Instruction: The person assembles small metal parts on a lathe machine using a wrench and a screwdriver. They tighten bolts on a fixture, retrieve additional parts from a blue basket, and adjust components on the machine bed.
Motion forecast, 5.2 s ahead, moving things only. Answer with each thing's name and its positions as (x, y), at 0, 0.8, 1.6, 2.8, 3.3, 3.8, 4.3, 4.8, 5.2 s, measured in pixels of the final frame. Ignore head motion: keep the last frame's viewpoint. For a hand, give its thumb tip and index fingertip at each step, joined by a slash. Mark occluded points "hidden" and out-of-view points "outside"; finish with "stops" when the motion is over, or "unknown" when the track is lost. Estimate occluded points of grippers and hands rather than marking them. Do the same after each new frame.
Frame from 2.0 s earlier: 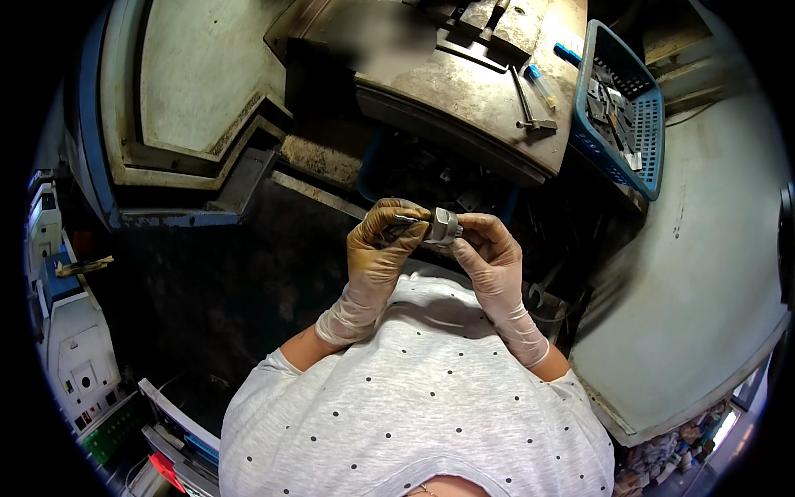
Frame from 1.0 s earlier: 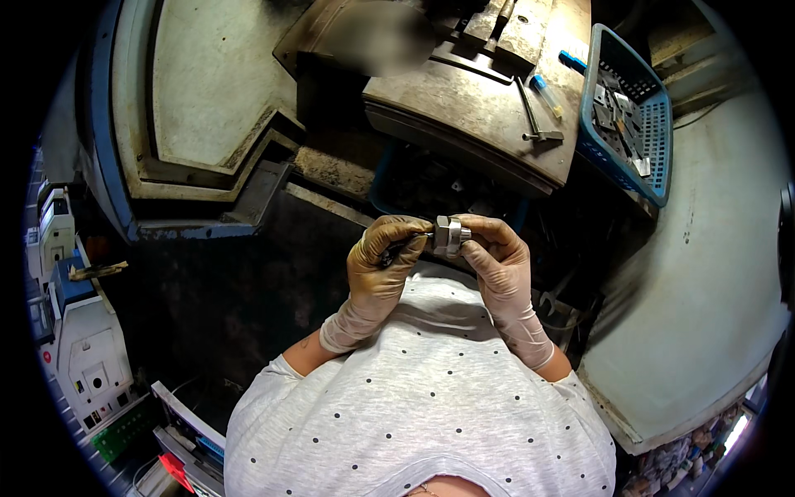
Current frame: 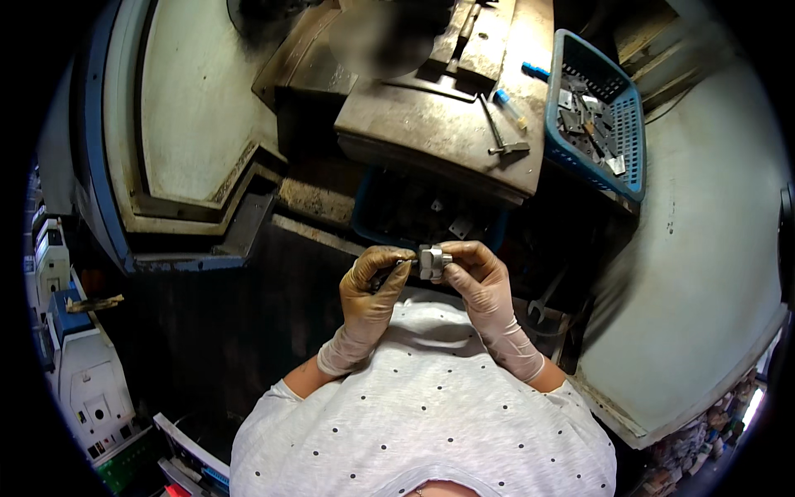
silver collet nut with collet: (432, 262) (444, 260) (424, 255) (398, 260) (398, 260) (398, 257) (398, 245) (420, 263) (424, 260)
thin metal drill bit: (393, 267) (402, 267) (427, 231) (440, 274) (434, 277) (433, 274) (447, 255) (407, 246) (404, 244)
left hand: (409, 269)/(406, 258) (419, 268)/(417, 254) (403, 234)/(414, 220) (392, 235)/(407, 221) (392, 232)/(406, 215) (389, 230)/(401, 213) (383, 230)/(401, 213) (405, 236)/(434, 218) (394, 233)/(427, 211)
right hand: (447, 270)/(444, 253) (459, 269)/(456, 248) (438, 266)/(440, 248) (440, 282)/(448, 271) (435, 287)/(445, 274) (425, 275)/(431, 265) (453, 263)/(459, 253) (423, 260)/(429, 243) (421, 282)/(428, 239)

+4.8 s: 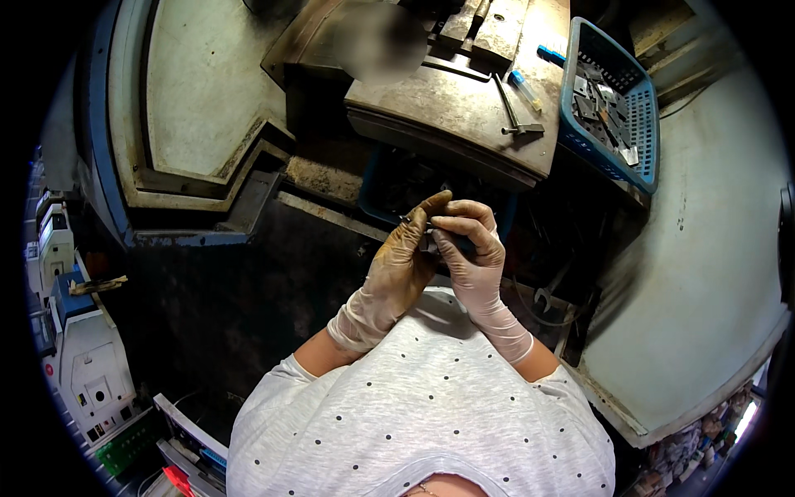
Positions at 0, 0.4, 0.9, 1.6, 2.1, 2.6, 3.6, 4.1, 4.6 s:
silver collet nut with collet: (429, 241) (433, 238) (468, 234) (430, 228) (439, 238) (445, 238) (437, 260) (447, 277) (438, 260)
thin metal drill bit: (416, 222) (412, 220) (432, 228) (417, 227) (407, 226) (411, 228) (399, 254) hidden hidden
left hand: (414, 211)/(444, 195) (403, 208)/(437, 187) (422, 213)/(463, 199) (403, 211)/(435, 193) (415, 220)/(443, 197) (415, 224)/(448, 195) (402, 258)/(442, 209) (416, 282)/(460, 242) (406, 251)/(447, 222)
right hand: (432, 238)/(439, 220) (428, 261)/(438, 217) (463, 260)/(470, 215) (438, 250)/(448, 213) (454, 250)/(461, 236) (451, 256)/(464, 236) (456, 256)/(437, 266) (465, 280)/(447, 275) (448, 271)/(443, 259)

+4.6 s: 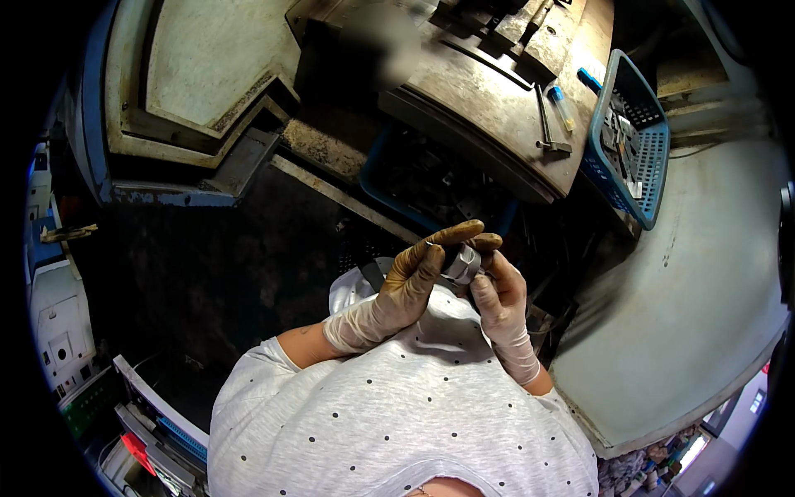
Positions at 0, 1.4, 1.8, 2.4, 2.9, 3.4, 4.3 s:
silver collet nut with collet: (463, 263) (443, 214) (444, 219) (465, 250) (453, 267) (442, 274) (445, 270)
left hand: (439, 251)/(481, 226) (411, 198)/(450, 177) (414, 201)/(454, 181) (437, 232)/(481, 218) (430, 266)/(470, 237) (399, 266)/(464, 251) (410, 247)/(472, 236)
right hand: (469, 275)/(461, 260) (450, 233)/(462, 212) (452, 240)/(465, 222) (458, 267)/(484, 248) (448, 282)/(478, 262) (449, 296)/(461, 262) (452, 286)/(440, 264)

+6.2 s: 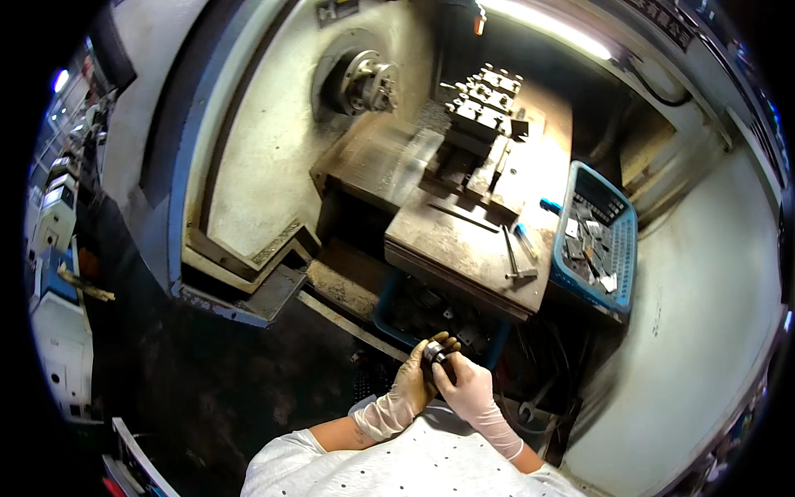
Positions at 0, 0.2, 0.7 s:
silver collet nut with collet: (435, 353) (430, 357) (302, 391)
left hand: (424, 340)/(445, 335) (423, 349)/(440, 343) (298, 388)/(304, 379)
right hand: (436, 367)/(449, 368) (433, 369)/(441, 353) (307, 400)/(312, 391)

